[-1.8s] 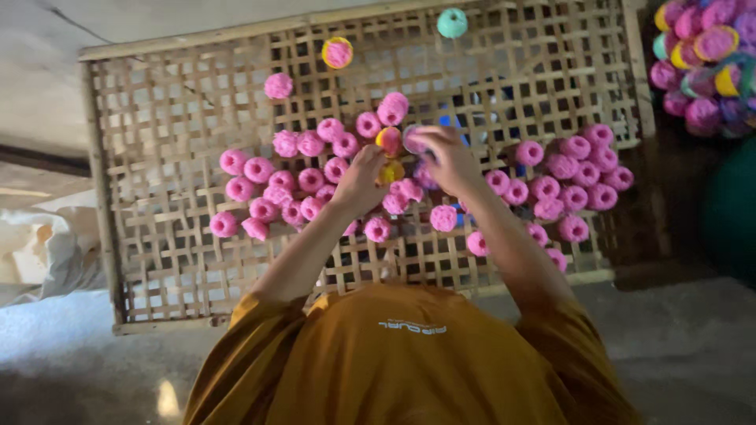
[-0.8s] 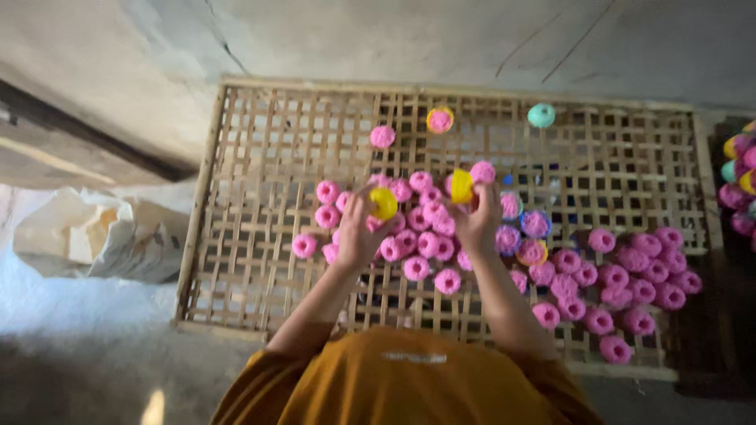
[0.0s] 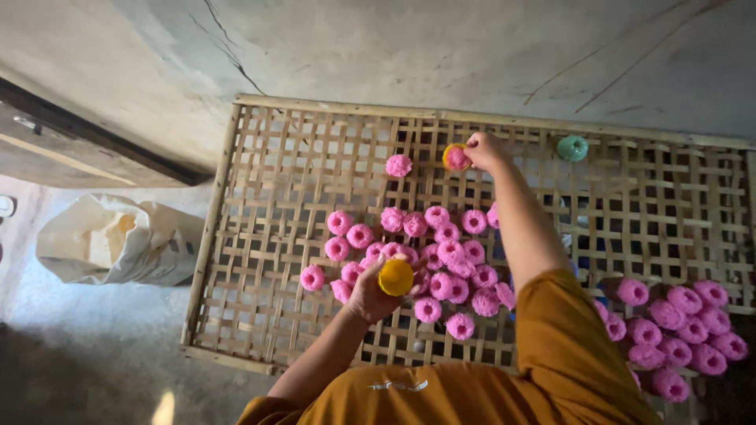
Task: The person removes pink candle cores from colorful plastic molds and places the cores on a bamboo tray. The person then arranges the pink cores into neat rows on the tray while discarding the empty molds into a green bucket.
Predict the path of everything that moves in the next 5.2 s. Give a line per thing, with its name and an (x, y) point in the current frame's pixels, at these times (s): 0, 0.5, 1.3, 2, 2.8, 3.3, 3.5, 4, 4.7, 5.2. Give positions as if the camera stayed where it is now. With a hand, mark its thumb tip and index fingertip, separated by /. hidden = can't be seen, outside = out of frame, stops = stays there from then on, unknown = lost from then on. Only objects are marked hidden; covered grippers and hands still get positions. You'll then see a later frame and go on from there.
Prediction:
yellow plastic mold: (395, 280) (400, 247) (416, 288) (416, 338) (425, 346) (406, 295) (417, 271) (475, 281) outside hidden
yellow plastic mold: (396, 276) (402, 244) (423, 286) (420, 335) (426, 343) (407, 292) (419, 268) (478, 280) outside hidden
yellow plastic mold: (456, 157) (461, 189) (429, 283) (425, 335) (429, 344) (409, 293) (421, 268) (483, 281) outside hidden
mint green plastic mold: (572, 148) (572, 148) (575, 145) (416, 377) (421, 372) (404, 320) (418, 298) (483, 319) outside hidden
mint green plastic mold: (531, 248) (531, 248) (531, 248) (531, 248) (484, 263) (537, 231) (534, 247) (491, 319) outside hidden
blue plastic mold: (526, 287) (526, 287) (526, 287) (526, 287) (526, 287) (526, 287) (526, 287) (526, 287) (526, 287) (511, 274)
pink candle core: (458, 157) (448, 201) hidden hidden hidden hidden hidden hidden hidden hidden
pink candle core: hidden hidden (552, 156) (467, 176) stops
left hand: (380, 253)/(407, 254) (390, 226)/(409, 223) (409, 265)/(433, 264) (410, 312)/(434, 317) (417, 319)/(443, 334) (392, 279)/(417, 279) (400, 257)/(425, 254) (468, 263)/(489, 265) (504, 303)/(504, 290) (512, 296)/(533, 270)
right hand: (458, 147)/(463, 143) (454, 196)/(463, 175) (558, 145)/(573, 141) (495, 275)/(492, 273) (498, 255)/(503, 246) (527, 242)/(543, 236) (528, 257)/(549, 241) (499, 314)/(497, 302) outside (562, 265)/(569, 263)

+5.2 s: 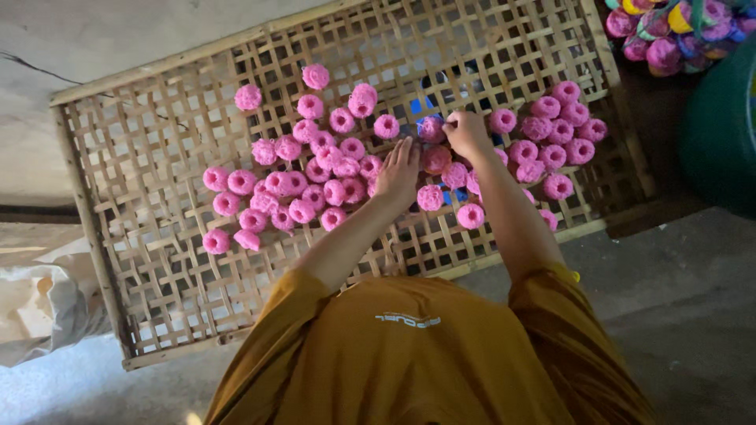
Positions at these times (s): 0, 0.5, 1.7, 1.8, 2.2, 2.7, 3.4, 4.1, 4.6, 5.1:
blue plastic mold: (391, 151) (375, 146) (370, 251) (366, 254) (343, 221) (410, 171) hidden hidden hidden hidden
blue plastic mold: (431, 129) (417, 127) (368, 277) (363, 274) (342, 219) (411, 169) hidden hidden hidden hidden
yellow plastic mold: (436, 159) hidden (433, 170) (429, 177) (438, 122) hidden hidden hidden hidden hidden
pink candle core: (226, 204) (226, 204) (226, 204) (226, 204) (226, 204) (226, 204) (226, 204) (226, 204) (221, 211) (197, 197)
pink candle core: hidden hidden hidden hidden hidden hidden hidden hidden (269, 181) (204, 141)
left hand: (411, 173)/(417, 140) (374, 147)/(371, 126) (360, 226)/(386, 226) (355, 234)/(381, 234) (327, 205)/(344, 197) (404, 170)/(395, 146) (332, 216)/(323, 195) (200, 218)/(194, 199) (214, 204)/(209, 191) (195, 199)/(191, 187)
right hand: (439, 124)/(445, 118) (425, 125)/(441, 94) (436, 166)/(441, 162) (436, 172)/(441, 167) (428, 143)/(448, 118) (424, 171)/(419, 150) (502, 93)/(485, 91) (224, 183)/(221, 171) (278, 183)/(275, 165) (210, 141)/(194, 118)

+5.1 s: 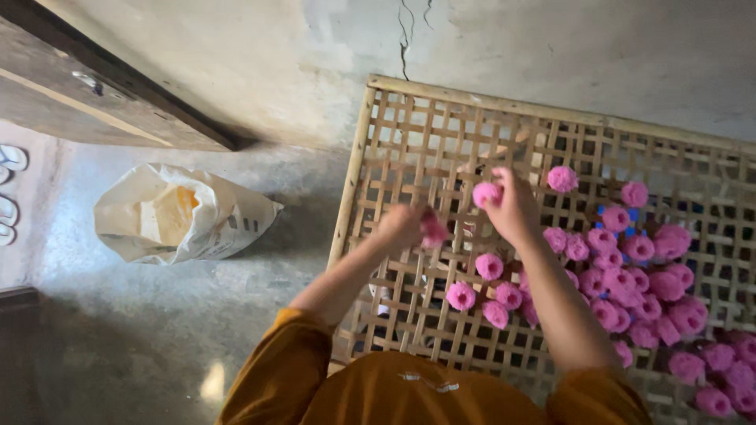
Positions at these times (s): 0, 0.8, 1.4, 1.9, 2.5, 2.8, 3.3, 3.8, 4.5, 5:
pink candle core: (634, 194) (634, 194) (634, 194) (636, 191) (419, 137) (409, 129) stops
pink candle core: (431, 230) (388, 100) stops
pink candle core: (487, 195) (411, 104) stops
pink candle core: (562, 179) (562, 179) (560, 189) (449, 194) (386, 124) stops
pink candle core: (461, 296) (461, 296) (461, 296) (461, 296) (461, 296) (461, 296) (461, 296) (458, 309) (381, 151) (380, 150)
pink candle core: (489, 266) (489, 266) (489, 266) (489, 266) (489, 266) (489, 266) (489, 266) (477, 253) (407, 157) (405, 157)
left hand: (431, 233)/(428, 217) (388, 87)/(384, 79) (468, 181)/(474, 173) (449, 186)/(454, 174) (388, 112)/(381, 101) (385, 113)/(382, 100) (431, 221)/(433, 203) (450, 311)/(456, 289) (385, 137)/(380, 130) (398, 174)/(398, 162)
right hand: (484, 193)/(491, 170) (411, 91)/(419, 86) (544, 184)/(559, 174) (599, 180)/(628, 176) (421, 124)/(429, 114) (402, 112)/(410, 108) (475, 202)/(472, 194) (475, 248)/(478, 239) (398, 137)/(409, 135) (453, 182)/(462, 173)

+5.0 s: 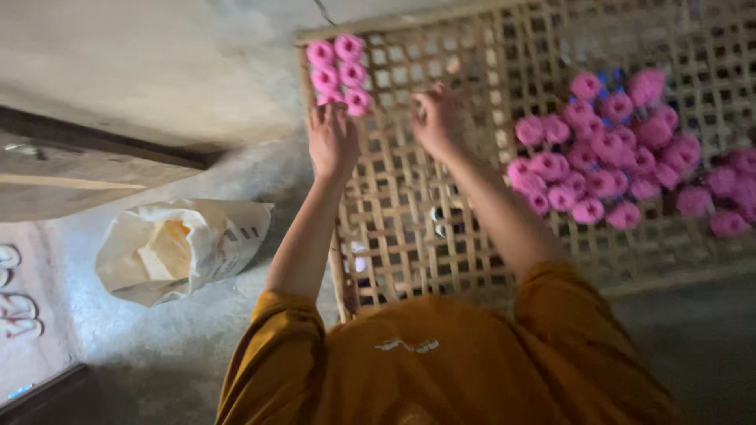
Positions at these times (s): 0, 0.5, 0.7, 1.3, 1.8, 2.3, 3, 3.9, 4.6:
pink candle core: hidden (505, 198) (490, 184) (333, 130) stops
pink candle core: hidden (518, 174) (508, 150) (364, 124) stops
pink candle core: hidden hidden hidden hidden hidden (494, 178) (341, 168) (343, 151) (343, 156)
pink candle core: hidden hidden hidden (530, 129) (530, 129) (554, 134) (396, 150) (365, 148) (369, 152)
left hand: (356, 118)/(352, 107) (509, 203)/(504, 183) (493, 181)/(475, 160) (329, 118)/(323, 107) (336, 123)/(330, 111) (501, 179)/(500, 162) (358, 181)/(351, 164) (335, 141)/(331, 144) (503, 225)/(507, 209)
right hand: (413, 106)/(419, 94) (523, 161)/(512, 152) (497, 147)/(490, 135) (351, 108)/(364, 96) (414, 107)/(419, 91) (553, 143)/(564, 117) (405, 145)/(403, 135) (362, 142)/(369, 128) (521, 172)/(525, 159)

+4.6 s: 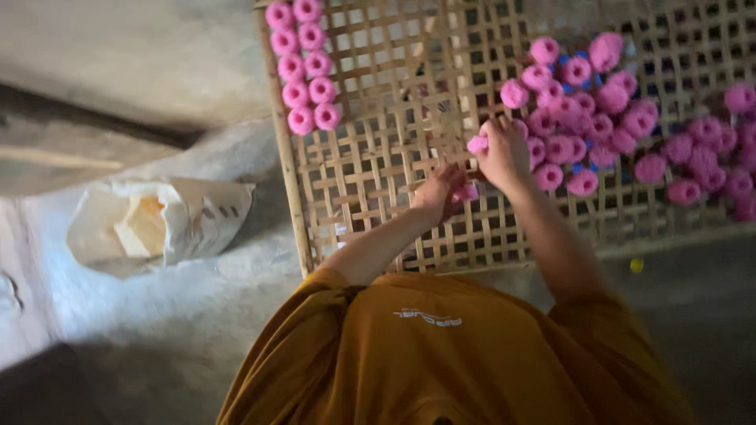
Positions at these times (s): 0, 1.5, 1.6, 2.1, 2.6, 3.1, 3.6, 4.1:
pink candle core: (464, 191) (300, 146) (304, 139) stops
pink candle core: (480, 144) (325, 141) (328, 140) stops
pink candle core: hidden (493, 167) (493, 167) (496, 166) (348, 166) (315, 167) stops
pink candle core: hidden (511, 131) (511, 131) (517, 135) (406, 163) (337, 165) stops
left hand: (464, 192)/(468, 177) (301, 135)/(289, 125) (317, 134)/(305, 121) (499, 172)/(495, 152) (355, 166)/(344, 155) (312, 156)/(301, 152) (309, 134)/(299, 125) (312, 158)/(300, 149)
right hand: (484, 140)/(488, 126) (350, 132)/(356, 118) (384, 126)/(391, 113) (527, 132)/(533, 122) (407, 155)/(411, 146) (333, 151)/(340, 143) (334, 126)/(338, 115) (333, 143)/(339, 133)

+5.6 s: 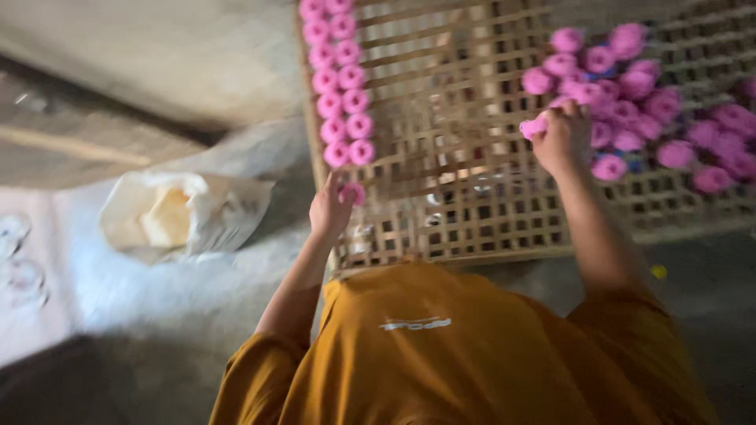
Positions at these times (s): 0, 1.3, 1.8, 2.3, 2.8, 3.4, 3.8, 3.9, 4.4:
pink candle core: (351, 195) (342, 176) stops
pink candle core: (534, 128) (366, 171) stops
pink candle core: (608, 168) (568, 161) (489, 188) (362, 208) (343, 175) (338, 154) (342, 204) stops
pink candle core: hidden hidden (600, 166) (460, 189) (371, 198) (368, 199) (368, 199) (368, 199) hidden
left hand: (352, 191)/(345, 174) (414, 185)/(417, 171) (493, 199)/(484, 177) (365, 209)/(357, 193) (342, 197)/(336, 192) (337, 155)/(328, 146) (337, 144)/(331, 124) (339, 142)/(336, 122) (408, 146)/(405, 128)
right hand: (521, 132)/(524, 120) (569, 156)/(582, 149) (577, 166)/(589, 150) (459, 184)/(468, 175) (372, 193)/(379, 186) (368, 161)/(373, 147) (373, 135)/(368, 104) (381, 131)/(374, 99) (521, 87)/(523, 72)

